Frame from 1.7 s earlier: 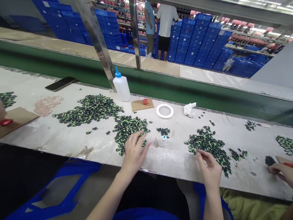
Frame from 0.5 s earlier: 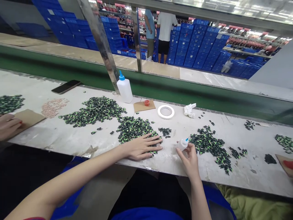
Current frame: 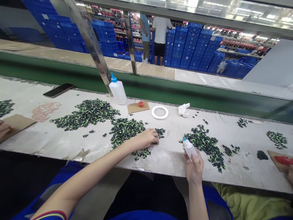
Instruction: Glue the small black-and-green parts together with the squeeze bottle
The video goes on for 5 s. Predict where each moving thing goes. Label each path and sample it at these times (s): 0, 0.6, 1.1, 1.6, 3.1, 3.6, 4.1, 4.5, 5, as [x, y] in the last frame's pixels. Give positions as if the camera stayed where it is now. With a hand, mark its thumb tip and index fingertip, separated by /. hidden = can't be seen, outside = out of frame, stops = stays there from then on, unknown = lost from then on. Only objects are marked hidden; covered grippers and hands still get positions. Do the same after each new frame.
small clear squeeze bottle with blue nozzle: [190, 149] [176, 148] [172, 147] [170, 147] [181, 144] [177, 132] stops
small black-and-green part: [157, 142] [157, 148] [156, 148] [156, 148] [157, 148] [156, 146] [150, 146] [152, 145] [157, 147]
small black mating part: hidden hidden hidden hidden hidden hidden [163, 138] [160, 147] [159, 147]
left hand: [153, 139]/[157, 146] [156, 148]/[158, 147] [155, 147]/[157, 141] [155, 146]/[157, 140] [155, 149]/[158, 142] [154, 147]/[156, 148] [148, 147]/[149, 146] [151, 147]/[153, 145] [155, 147]/[158, 147]
right hand: [191, 152]/[189, 148] [178, 145]/[176, 150] [172, 144]/[171, 152] [172, 145]/[171, 153] [179, 144]/[179, 145] [172, 135]/[183, 129] [165, 138]/[160, 138] [159, 145]/[159, 148] [159, 146]/[157, 146]

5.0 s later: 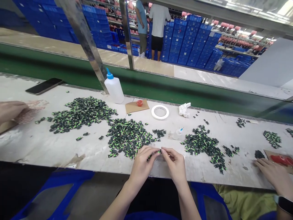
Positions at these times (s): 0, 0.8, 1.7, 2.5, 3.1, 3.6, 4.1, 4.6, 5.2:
small clear squeeze bottle with blue nozzle: [179, 134] [179, 134] [179, 134] [184, 141] [180, 149] [175, 149] [175, 148] [175, 149] [181, 143]
small black-and-green part: [159, 151] [170, 159] [193, 148] hidden hidden hidden hidden hidden hidden
small black mating part: [162, 151] [172, 159] [194, 148] hidden hidden hidden hidden hidden hidden
small black-and-green part: hidden hidden hidden [156, 141] [158, 147] stops
left hand: [158, 152]/[161, 151] [168, 160]/[171, 159] [162, 151]/[164, 144] [155, 142]/[157, 145] [156, 148]/[160, 146] stops
right hand: [162, 151]/[159, 150] [172, 161]/[173, 151] [192, 151]/[192, 148] [179, 143]/[183, 142] [179, 146]/[179, 149] [176, 145]/[178, 154] [175, 144]/[178, 154] [175, 145]/[178, 155] [180, 144]/[183, 146]

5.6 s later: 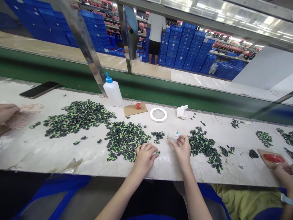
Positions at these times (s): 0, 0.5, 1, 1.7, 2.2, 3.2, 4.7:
small clear squeeze bottle with blue nozzle: [175, 138] [177, 140] [177, 140] [177, 140] [177, 140] [177, 140] [174, 150]
small black-and-green part: [158, 153] [150, 149] [151, 149] [157, 155] [163, 156] hidden hidden
small black mating part: hidden [157, 142] [157, 149] [158, 155] [165, 156] hidden hidden
left hand: [156, 154]/[158, 153] [146, 150]/[150, 149] [147, 150]/[151, 149] [153, 154]/[158, 154] [163, 157]/[165, 156] [155, 143]/[156, 143] [157, 150]/[158, 147]
right hand: [169, 140]/[179, 137] [159, 144]/[156, 144] [159, 149]/[154, 147] [159, 155]/[157, 155] [166, 158]/[166, 150] [178, 145]/[185, 138] [173, 146]/[173, 151]

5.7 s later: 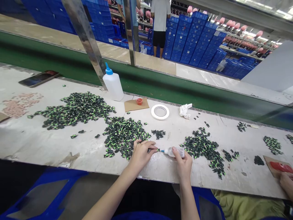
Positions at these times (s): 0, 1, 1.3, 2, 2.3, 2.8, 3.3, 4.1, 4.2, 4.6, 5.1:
small clear squeeze bottle with blue nozzle: [174, 152] [178, 137] stops
small black-and-green part: [158, 150] [158, 153] [151, 150] [151, 148] [154, 149] [157, 149] [160, 155] [161, 164] [164, 164] [167, 166] [168, 167]
small black mating part: hidden hidden hidden [158, 148] [158, 151] [160, 150] [161, 155] [162, 164] [165, 164] [168, 167] [169, 167]
left hand: [156, 149]/[157, 147] [155, 152]/[158, 155] [147, 149]/[151, 151] [147, 149]/[151, 147] [149, 149]/[153, 148] [153, 150]/[158, 149] [156, 154]/[162, 154] [160, 164]/[164, 164] [163, 164]/[166, 164] [166, 166]/[170, 166] [166, 168]/[171, 167]
right hand: [173, 148]/[174, 155] [174, 140]/[182, 136] [155, 137]/[154, 135] [159, 146]/[158, 145] [159, 153]/[158, 147] [162, 151]/[156, 149] [163, 156]/[158, 157] [164, 166]/[162, 170] [166, 166]/[165, 170] [169, 169]/[165, 169] [170, 169]/[167, 171]

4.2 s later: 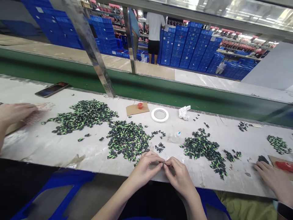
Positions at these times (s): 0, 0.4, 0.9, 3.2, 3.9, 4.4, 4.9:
small clear squeeze bottle with blue nozzle: [177, 137] [177, 137] [177, 137] [177, 137] [177, 138] [182, 148] [191, 155]
small black-and-green part: [164, 163] [166, 166] [166, 165] [167, 169] hidden hidden hidden
small black mating part: [165, 163] [167, 166] [167, 166] [167, 169] hidden hidden hidden
right hand: [166, 165]/[164, 169] [168, 168]/[164, 169] [168, 167]/[166, 170] [169, 172]/[168, 171] [171, 136]/[176, 134] [176, 148]/[181, 151] [192, 157]/[193, 154]

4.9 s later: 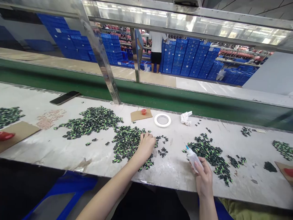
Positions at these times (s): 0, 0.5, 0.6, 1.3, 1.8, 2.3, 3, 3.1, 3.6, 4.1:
small clear squeeze bottle with blue nozzle: [194, 159] [196, 161] [191, 160] [177, 160] [177, 159] [177, 159] [185, 154] [183, 148] [176, 143] [176, 143]
small black-and-green part: hidden hidden [160, 151] [161, 161] [161, 161] [161, 161] [161, 161] [161, 161] [156, 158] [158, 156]
left hand: [153, 142]/[156, 145] [156, 145]/[159, 147] [157, 151]/[161, 152] [157, 162]/[161, 159] [157, 162]/[161, 160] [158, 162]/[161, 160] [157, 162]/[161, 161] [158, 162]/[161, 162] [152, 158]/[155, 160] [153, 158]/[157, 158]
right hand: [194, 161]/[195, 159] [202, 159]/[198, 162] [196, 157]/[193, 162] [178, 155]/[178, 163] [178, 155]/[179, 163] [178, 155]/[180, 163] [184, 155]/[186, 156] [179, 152]/[186, 151] [170, 151]/[173, 152] [163, 156]/[162, 158]

